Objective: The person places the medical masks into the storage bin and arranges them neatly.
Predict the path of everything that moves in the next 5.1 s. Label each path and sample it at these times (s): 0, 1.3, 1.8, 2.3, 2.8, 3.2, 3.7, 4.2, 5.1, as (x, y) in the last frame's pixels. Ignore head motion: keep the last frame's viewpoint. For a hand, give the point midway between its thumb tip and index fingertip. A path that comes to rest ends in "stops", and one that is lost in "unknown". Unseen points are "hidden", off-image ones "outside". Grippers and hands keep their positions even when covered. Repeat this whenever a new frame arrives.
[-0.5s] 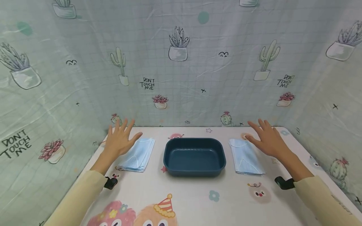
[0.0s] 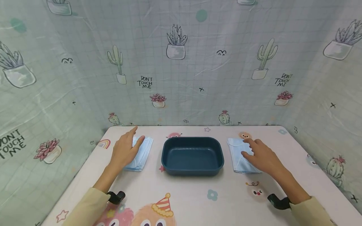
light blue medical mask: (242, 155) (242, 155) (242, 155) (242, 155) (242, 155) (243, 155) (245, 154) (247, 153) (250, 149)
left hand: (139, 133) (168, 143) stops
right hand: (242, 147) (250, 149) (250, 149) (248, 150) (246, 152) (247, 152) (251, 149) (253, 150) (253, 141)

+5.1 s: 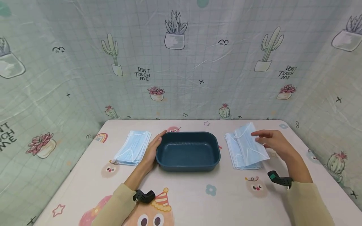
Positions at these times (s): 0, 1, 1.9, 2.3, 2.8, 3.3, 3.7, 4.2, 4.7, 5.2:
light blue medical mask: (250, 145) (248, 136) (245, 132) (240, 129) (232, 123) (226, 122) (220, 123) (213, 125) (209, 128) (207, 129)
right hand: (253, 136) (250, 129) (246, 127) (240, 124) (233, 118) (226, 118) (219, 118) (212, 120) (207, 123) (204, 124)

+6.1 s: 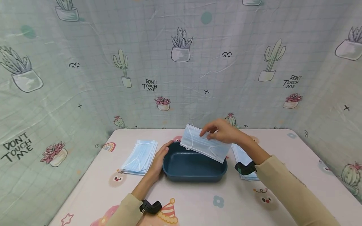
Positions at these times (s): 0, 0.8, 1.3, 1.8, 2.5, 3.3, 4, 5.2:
light blue medical mask: (205, 143) (198, 149) (195, 154) (193, 160) (194, 162) (193, 163) stops
right hand: (203, 137) (195, 141) (191, 147) (189, 153) (191, 155) stops

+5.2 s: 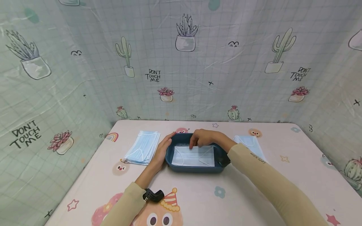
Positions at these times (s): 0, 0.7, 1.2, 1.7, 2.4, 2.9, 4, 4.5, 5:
right hand: (195, 148) (195, 147) (193, 148) (193, 146) (217, 137) (240, 136) (257, 138) (261, 139) (260, 143)

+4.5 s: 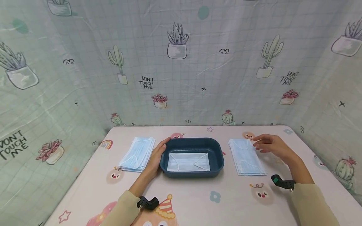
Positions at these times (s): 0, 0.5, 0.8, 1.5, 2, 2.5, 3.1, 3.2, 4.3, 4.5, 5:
right hand: (254, 142) (254, 146) (254, 147) (254, 149) (250, 152) (249, 150) (247, 152) (247, 152) (250, 151) stops

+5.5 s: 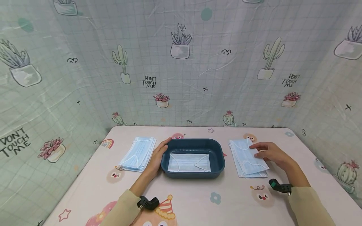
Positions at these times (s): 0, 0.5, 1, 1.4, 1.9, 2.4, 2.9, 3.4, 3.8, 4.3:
light blue medical mask: (250, 156) (250, 156) (250, 155) (250, 153) (251, 150) (250, 147) (251, 145) (251, 144) stops
right hand: (251, 152) (252, 151) (252, 149) (253, 147) (253, 143) (253, 139) (253, 138) (254, 137) stops

